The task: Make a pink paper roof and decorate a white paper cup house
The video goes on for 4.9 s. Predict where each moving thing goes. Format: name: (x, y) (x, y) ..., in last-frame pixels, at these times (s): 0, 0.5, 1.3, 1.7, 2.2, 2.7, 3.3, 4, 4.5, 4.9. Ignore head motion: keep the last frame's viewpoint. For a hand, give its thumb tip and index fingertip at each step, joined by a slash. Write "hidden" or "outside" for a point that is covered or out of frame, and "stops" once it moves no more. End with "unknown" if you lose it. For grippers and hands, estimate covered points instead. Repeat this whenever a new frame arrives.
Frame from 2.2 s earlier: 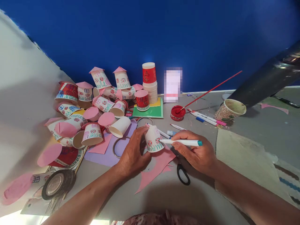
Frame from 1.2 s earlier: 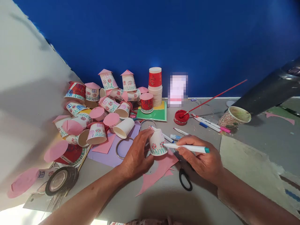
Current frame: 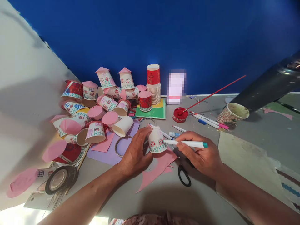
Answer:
white paper cup with red flowers and green grass: (157, 140) (156, 141) (162, 149) (156, 142) stops
white marker with teal end: (186, 143) (190, 139) (180, 140) (200, 142) (187, 153) (185, 154) (185, 155) (186, 153) (187, 151) (188, 149)
left hand: (148, 151)/(154, 130) (149, 151)/(154, 129) (162, 169)/(158, 134) (157, 154)/(154, 130) (154, 153)/(156, 130) (158, 154)/(157, 131) (157, 154)/(157, 131) (154, 153)/(156, 131) stops
right hand: (179, 141)/(176, 143) (181, 141)/(176, 134) (174, 168)/(174, 133) (191, 141)/(184, 136) (178, 152)/(176, 151) (175, 153)/(172, 152) (176, 154)/(172, 154) (177, 152)/(173, 153) (178, 150)/(175, 151) (179, 149)/(178, 149)

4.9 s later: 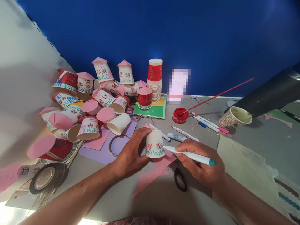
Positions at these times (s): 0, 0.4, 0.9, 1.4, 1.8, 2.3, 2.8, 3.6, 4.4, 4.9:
left hand: (150, 152)/(153, 131) (151, 152)/(153, 131) (151, 151)/(154, 131) (151, 151)/(154, 132) (152, 152)/(154, 132) (152, 152)/(155, 132) (152, 152)/(155, 133) (153, 153)/(156, 133) (151, 153)/(155, 133) (158, 160)/(155, 132)

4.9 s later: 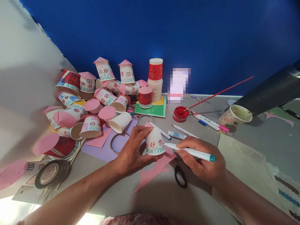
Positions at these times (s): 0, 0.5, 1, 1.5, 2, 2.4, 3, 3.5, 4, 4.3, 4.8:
white marker with teal end: (190, 151) (185, 155) (184, 157) (185, 157) (186, 155) (186, 157) (185, 159) (183, 161) (185, 159) (183, 160) (182, 161)
left hand: (158, 157)/(155, 130) (161, 164)/(157, 131) (161, 164)/(157, 130) (161, 163)/(157, 131) (159, 161)/(156, 130) (161, 163)/(158, 133) (163, 164)/(158, 133) (163, 164)/(158, 133) (156, 157)/(158, 132) (155, 156)/(158, 133) (159, 158)/(159, 133)
right hand: (180, 148)/(178, 150) (175, 153)/(173, 155) (174, 155)/(171, 156) (175, 154)/(172, 155) (176, 153)/(174, 154) (175, 154)/(172, 155) (173, 157)/(170, 158) (172, 159)/(170, 159) (174, 156)/(171, 157) (173, 159)/(170, 160) (172, 159)/(168, 160)

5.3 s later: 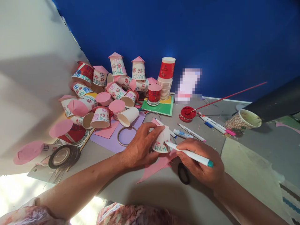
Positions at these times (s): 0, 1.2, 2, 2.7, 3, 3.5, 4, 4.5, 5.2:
white marker with teal end: (189, 153) (193, 152) (194, 152) (195, 152) (200, 146) (191, 153) (187, 152) (188, 151) (189, 150)
left hand: (162, 150)/(167, 129) (160, 150)/(166, 128) (160, 149)/(165, 128) (160, 149)/(166, 127) (151, 148)/(165, 125) (158, 146)/(163, 124) (156, 145)/(163, 125) stops
right hand: (180, 151)/(177, 151) (182, 148)/(179, 149) (183, 149)/(181, 150) (184, 147)/(181, 150) (190, 143)/(186, 141) (180, 150)/(177, 150) (178, 149)/(175, 149) stops

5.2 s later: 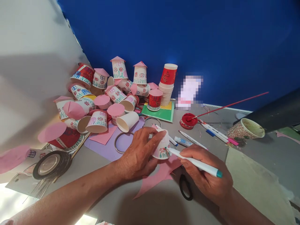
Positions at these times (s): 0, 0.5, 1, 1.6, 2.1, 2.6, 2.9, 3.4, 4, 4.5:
white marker with teal end: (195, 162) (194, 162) (193, 164) (193, 166) (191, 167) (192, 169) (191, 169) (189, 169) (191, 171) (190, 168)
left hand: (156, 154)/(166, 133) (157, 155)/(167, 135) (159, 156)/(166, 134) (158, 155)/(166, 133) (160, 155)/(167, 136) (159, 156)/(167, 135) (161, 156)/(167, 135) stops
right hand: (182, 158)/(179, 157) (182, 159)/(179, 158) (181, 161)/(179, 159) (181, 163)/(178, 161) (180, 163)/(176, 163) stops

